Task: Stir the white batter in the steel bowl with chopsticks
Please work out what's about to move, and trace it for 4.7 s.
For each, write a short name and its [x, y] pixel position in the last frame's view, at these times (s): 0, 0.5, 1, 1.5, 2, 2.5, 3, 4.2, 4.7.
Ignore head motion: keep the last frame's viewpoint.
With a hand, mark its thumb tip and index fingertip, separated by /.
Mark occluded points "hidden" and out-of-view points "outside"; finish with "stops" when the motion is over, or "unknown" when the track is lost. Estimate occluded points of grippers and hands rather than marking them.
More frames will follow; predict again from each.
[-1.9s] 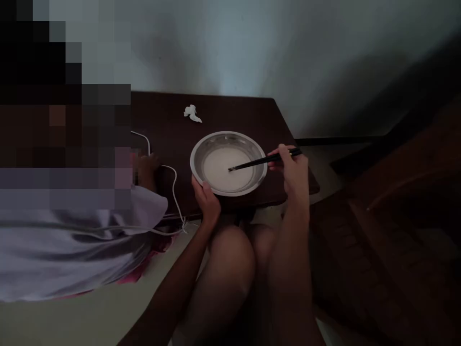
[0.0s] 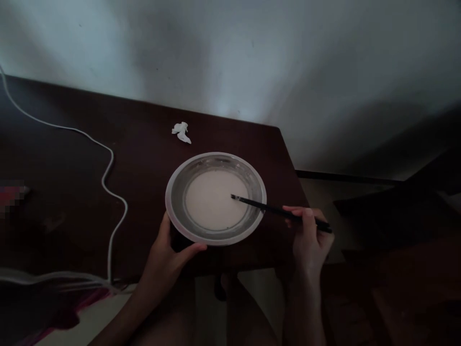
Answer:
pair of black chopsticks: [282, 212] [273, 208] [264, 219] [248, 213] [257, 215] [258, 221] [249, 214] [254, 224] [260, 218]
left hand: [204, 238]/[178, 202] [195, 223]/[179, 197] [204, 217]/[181, 190] [186, 216]/[168, 198] [177, 210]/[171, 197] [177, 211]/[172, 197] [180, 213]/[173, 195] [180, 213]/[172, 197] [185, 216]/[177, 195]
right hand: [305, 210]/[293, 217] [290, 208]/[278, 213] [287, 213]/[269, 222] [270, 212]/[255, 218] [279, 218]/[261, 222] [281, 217]/[262, 224] [265, 217]/[253, 220] [275, 220]/[257, 226] [281, 221]/[263, 225]

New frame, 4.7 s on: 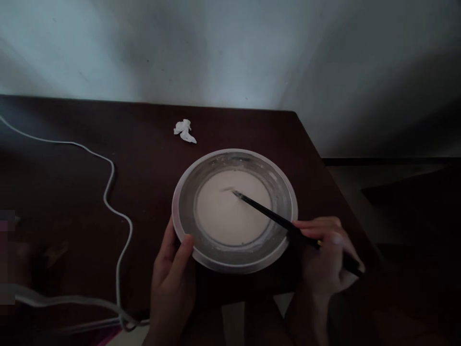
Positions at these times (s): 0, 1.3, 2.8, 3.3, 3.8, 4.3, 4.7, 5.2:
pair of black chopsticks: [297, 232] [290, 232] [301, 244] [290, 230] [299, 245] [290, 227] [303, 237] [287, 237]
left hand: [199, 237]/[187, 208] [188, 233]/[178, 211] [191, 232]/[179, 210] [190, 234]/[180, 210] [194, 235]/[186, 212] [194, 235]/[186, 213] [198, 243]/[189, 221] [198, 240]/[191, 216]
right hand: [329, 236]/[303, 241] [318, 237]/[296, 242] [335, 242]/[308, 252] [319, 236]/[297, 241] [331, 244]/[305, 253] [314, 233]/[295, 238] [334, 242]/[308, 248] [321, 241]/[298, 249]

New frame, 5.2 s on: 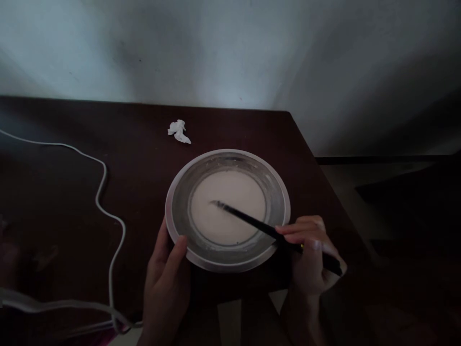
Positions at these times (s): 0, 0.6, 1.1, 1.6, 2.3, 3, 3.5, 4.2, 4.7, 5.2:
pair of black chopsticks: [279, 236] [284, 243] [296, 236] [279, 240] [280, 241] [292, 232] [288, 242] [283, 241] [295, 232] [281, 235]
left hand: [192, 241]/[185, 218] [183, 233]/[175, 212] [189, 237]/[182, 215] [194, 241]/[192, 227] [195, 244]/[191, 229] [194, 244]/[191, 227] [195, 247]/[191, 232] [196, 247]/[191, 234] [195, 241]/[193, 225] [185, 229]/[187, 213]
right hand: [312, 239]/[290, 248] [318, 241]/[295, 252] [328, 239]/[302, 247] [311, 239]/[290, 250] [316, 240]/[293, 250] [319, 237]/[298, 245] [318, 240]/[296, 249] [318, 237]/[295, 247] [321, 235]/[299, 242] [316, 233]/[295, 244]

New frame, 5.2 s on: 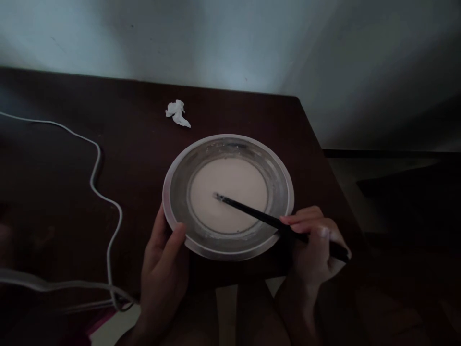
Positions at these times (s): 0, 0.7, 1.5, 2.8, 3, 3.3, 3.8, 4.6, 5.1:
pair of black chopsticks: [282, 226] [287, 218] [296, 228] [296, 230] [287, 220] [283, 221] [296, 229] [282, 224] [296, 231]
left hand: [183, 216]/[185, 200] [184, 218]/[180, 195] [185, 216]/[181, 195] [184, 217]/[195, 209] [183, 217]/[195, 212] [182, 218]/[191, 209] [185, 218]/[180, 196] [184, 215]/[182, 196] [184, 215]/[179, 193]

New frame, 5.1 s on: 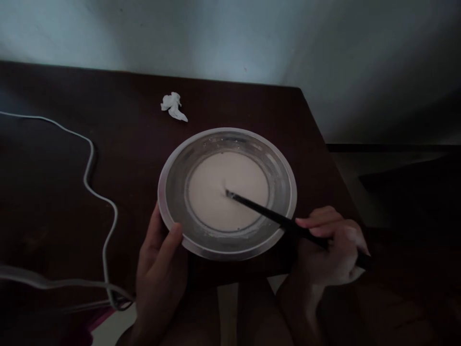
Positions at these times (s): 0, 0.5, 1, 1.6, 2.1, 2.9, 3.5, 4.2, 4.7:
pair of black chopsticks: [298, 229] [291, 217] [291, 226] [296, 228] [298, 217] [287, 224] [286, 224] [288, 214] [295, 227]
right hand: [333, 224]/[307, 235] [327, 221]/[304, 231] [331, 222]/[305, 233] [331, 224]/[305, 235] [331, 220]/[306, 231] [326, 221]/[302, 233] [326, 220]/[301, 232] [325, 219]/[301, 228] [330, 222]/[305, 235]

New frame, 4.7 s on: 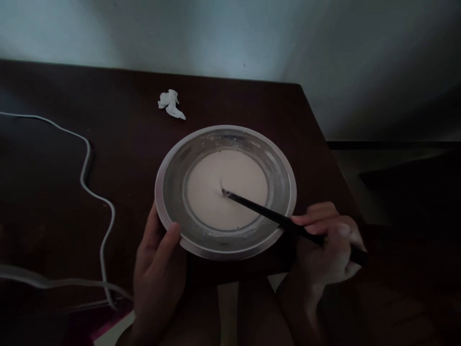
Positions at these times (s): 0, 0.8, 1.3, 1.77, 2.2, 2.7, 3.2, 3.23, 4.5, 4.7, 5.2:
pair of black chopsticks: [295, 226] [295, 215] [289, 224] [297, 216] [296, 226] [280, 217] [296, 221] [293, 224] [276, 221] [296, 213] [306, 222]
left hand: [178, 215]/[172, 191] [177, 219]/[186, 203] [179, 217]/[167, 188] [182, 222]/[187, 203] [178, 218]/[176, 194] [179, 218]/[175, 195] [179, 217]/[171, 190] [180, 217]/[173, 190] [181, 218]/[170, 189] [181, 217]/[167, 190] [183, 220]/[166, 193]
right hand: [331, 220]/[304, 234] [330, 217]/[306, 229] [325, 217]/[301, 230] [335, 218]/[310, 228] [330, 221]/[304, 235] [317, 217]/[296, 229] [327, 218]/[303, 232] [325, 219]/[301, 233] [321, 216]/[295, 229] [334, 215]/[308, 226] [343, 214]/[314, 229]

